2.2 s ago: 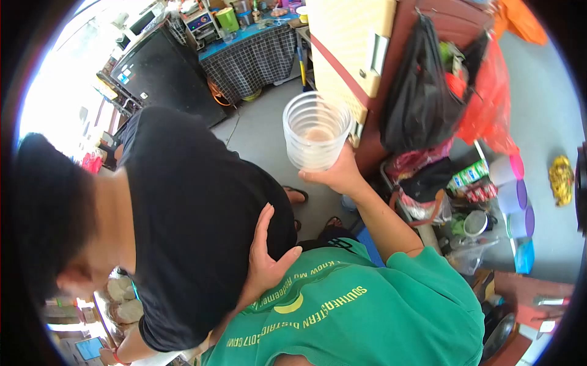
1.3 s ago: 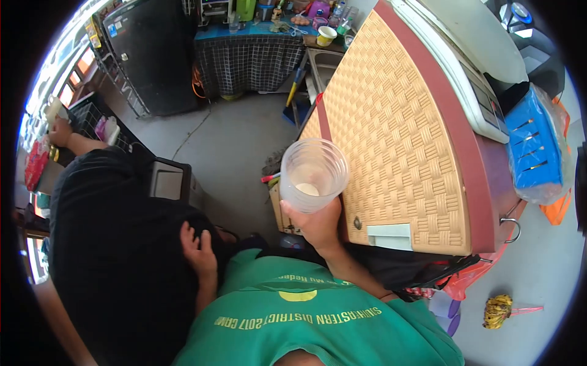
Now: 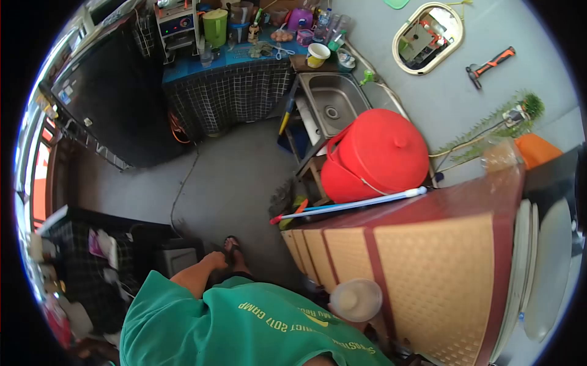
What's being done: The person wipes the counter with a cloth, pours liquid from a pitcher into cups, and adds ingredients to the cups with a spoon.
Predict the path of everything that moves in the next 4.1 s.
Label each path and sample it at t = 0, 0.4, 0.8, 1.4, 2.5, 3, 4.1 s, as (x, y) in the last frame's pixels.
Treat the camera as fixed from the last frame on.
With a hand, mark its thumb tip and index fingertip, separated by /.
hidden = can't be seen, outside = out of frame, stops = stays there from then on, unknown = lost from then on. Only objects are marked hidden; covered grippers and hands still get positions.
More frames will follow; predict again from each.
stack of clear plastic cups: (356, 301) (268, 195) (212, 101) (276, 43) (326, 41) (321, 34) (319, 37)
plastic bag of eggs: (282, 36) (282, 36) (282, 36) (282, 36) (284, 33) (276, 27) (284, 5)
left hand: (225, 267)/(222, 262) (197, 228)/(194, 225) (197, 204)/(195, 205) (215, 116)/(214, 120) (284, 29)/(282, 30) (276, 21)/(276, 21) (281, 2)/(280, 3)
right hand: (330, 296)/(353, 276) (249, 213)/(267, 187) (202, 120)/(217, 96) (272, 53)/(283, 40) (310, 40)/(323, 41) (305, 33)/(319, 35) (303, 36)/(317, 38)

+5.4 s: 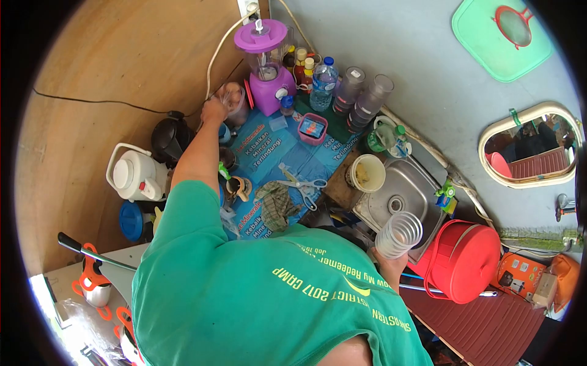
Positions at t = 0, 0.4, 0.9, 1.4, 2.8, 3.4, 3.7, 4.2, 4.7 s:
stack of clear plastic cups: (399, 235) (402, 229) (415, 232) (424, 220) (414, 222) (411, 223) (408, 217) (411, 208) (417, 209)
white-handled scissors: (303, 186) (303, 186) (305, 183) (279, 179) (244, 240) hidden hidden hidden hidden
green checked cloth: (276, 204) (276, 204) (276, 204) (276, 204) (278, 200) (291, 168) stops
small clear plastic lid: (278, 124) (278, 124) (278, 124) (278, 124) (278, 124) (278, 124) (274, 124) (259, 130) (213, 121)
left hand: (226, 104)/(217, 100) (299, 144)/(301, 141) (314, 188)/(317, 183) (291, 182)/(283, 177) (293, 201)/(286, 187) (279, 124)/(274, 113) (282, 131)/(277, 117) (267, 126)/(262, 130) (220, 119)/(217, 120)
right hand: (374, 246)/(392, 231) (379, 242)/(394, 226) (395, 247)/(408, 230) (406, 239)/(415, 220) (396, 242)/(402, 222) (389, 233)/(400, 219) (386, 228)/(398, 214) (389, 221)/(400, 207) (394, 222)/(405, 208)

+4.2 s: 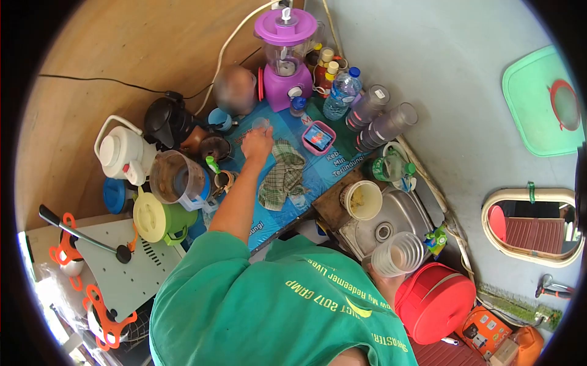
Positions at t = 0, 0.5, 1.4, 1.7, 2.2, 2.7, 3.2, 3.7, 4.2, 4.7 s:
stack of clear plastic cups: (397, 255) (403, 260) (397, 260) (392, 265) (391, 269) (391, 268) (384, 265) (388, 268) (398, 271) (387, 265)
green checked cloth: (283, 176) (283, 176) (275, 153) (270, 133) (280, 142) (292, 174) (303, 178) (274, 160) (249, 212) (256, 243)
small clear plastic lid: (261, 126) (216, 107) (220, 116) (220, 116) (220, 116) (220, 116) (220, 116) (220, 116) (220, 116) hidden
left hand: (270, 126)/(264, 128) (222, 107)/(219, 107) (289, 154)/(284, 140) (289, 135)/(284, 123) (297, 145)/(295, 139) (303, 187)/(308, 176) (318, 190)/(329, 182) (284, 163)/(288, 149) (262, 221)/(266, 201) (324, 241)/(312, 216)
right hand: (371, 262)/(387, 250) (376, 266)/(391, 255) (370, 264)/(390, 251) (364, 267)/(383, 255) (363, 270)/(381, 258) (363, 269)/(378, 257) (358, 270)/(368, 257) (362, 272)/(374, 261) (373, 280)/(387, 265) (378, 283)/(392, 259)

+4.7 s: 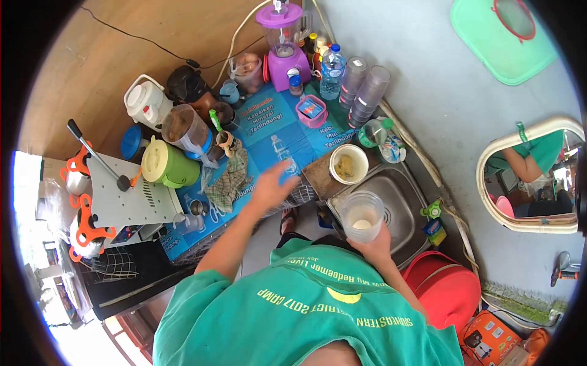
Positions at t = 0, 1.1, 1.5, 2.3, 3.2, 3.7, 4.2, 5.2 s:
stack of clear plastic cups: (362, 216) (342, 180) (342, 182) (311, 158) (350, 180) (343, 148) (324, 159) (338, 181)
clear plastic cup: hidden (263, 102) (252, 95) stops
clear plastic cup: hidden hidden hidden (307, 125) (274, 89) stops
clear plastic cup: hidden hidden hidden hidden hidden hidden (319, 138) (257, 113)
left hand: (297, 182)/(289, 159) (272, 96)/(260, 74) (263, 96)/(250, 78) (291, 136)/(293, 130) (277, 93)/(274, 91) (316, 142)/(325, 124) (310, 155)/(310, 150) (262, 118)/(260, 114)
right hand: (351, 236)/(368, 210) (325, 204)/(346, 180) (324, 201)/(347, 183) (298, 178)/(321, 150) (329, 197)/(355, 183) (331, 172)/(361, 152) (310, 175)/(335, 147) (322, 198)/(352, 177)

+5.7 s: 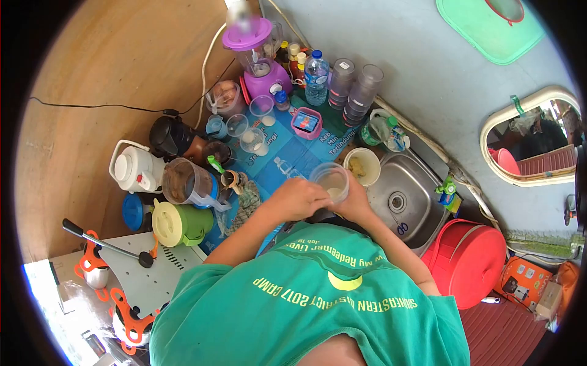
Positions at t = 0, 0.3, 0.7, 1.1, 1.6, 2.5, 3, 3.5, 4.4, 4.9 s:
stack of clear plastic cups: (331, 189) (338, 192) (353, 198) (348, 195) (314, 187) (296, 144) stops
clear plastic cup: (328, 181) (298, 150) (277, 128) stops
clear plastic cup: hidden hidden hidden hidden (293, 166) (269, 157) stops
green checked cloth: (245, 205) (245, 205) (245, 205) (245, 205) (245, 205) (245, 205) (257, 218) (364, 239) (321, 270) (325, 317)
crumpled clear plastic wrapper: hidden hidden hidden hidden hidden (222, 221) (222, 221) (222, 221) (219, 217) (266, 279)
left hand: (327, 203)/(327, 197) (300, 163)/(298, 162) (287, 134)/(285, 133) (325, 178)/(325, 162) (287, 185)/(288, 183) (271, 187)/(268, 178) (267, 210)/(259, 204) (344, 220)/(342, 208) (231, 226)/(227, 225) (277, 299)/(275, 296)
right hand: (324, 202)/(335, 167) (329, 201)/(344, 171) (342, 206)/(362, 178) (341, 206)/(357, 175) (301, 194)/(309, 164) (289, 157)/(300, 133) (336, 206)/(334, 192) (370, 222)/(365, 216) (344, 233)/(338, 233) (327, 253)/(322, 257)

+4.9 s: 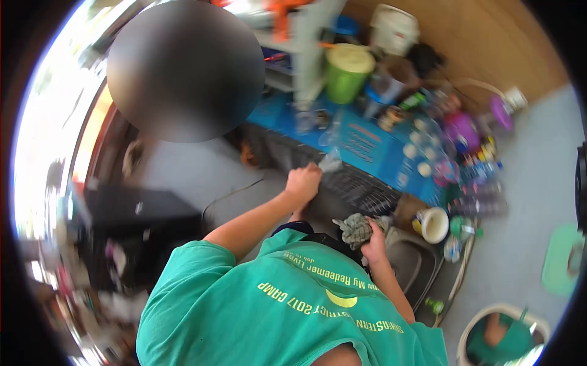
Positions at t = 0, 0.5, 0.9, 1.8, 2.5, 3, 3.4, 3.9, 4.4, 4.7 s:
green checked cloth: (357, 230) (269, 266) (248, 273) (201, 274) (343, 224) (360, 149) (394, 146) (426, 151) (430, 153) (424, 153)
crumpled clear plastic wrapper: (330, 163) (205, 285) (179, 292) hidden hidden hidden hidden hidden hidden hidden
clear measuring cup: (305, 120) (305, 120) (305, 120) (305, 120) (305, 120) (302, 118) (302, 121) (356, 141) (363, 123) (363, 122)
gray trash bin swing lid: hidden (173, 284) (173, 284) (179, 262) hidden hidden hidden hidden hidden hidden
left hand: (314, 179)/(316, 177) (202, 293)/(200, 290) (179, 298)/(177, 298) (200, 280)/(197, 276) (232, 218)/(229, 211) (316, 127)/(293, 112) (317, 124)/(301, 112) (368, 148)/(360, 130) (369, 131)/(358, 113) (334, 146)/(331, 137)
right hand: (370, 218)/(365, 214) (301, 222)/(295, 221) (288, 235)/(281, 236) (257, 254)/(254, 251) (369, 207)/(361, 208) (364, 166)/(361, 167) (386, 159)/(382, 161) (399, 161)/(396, 163) stops

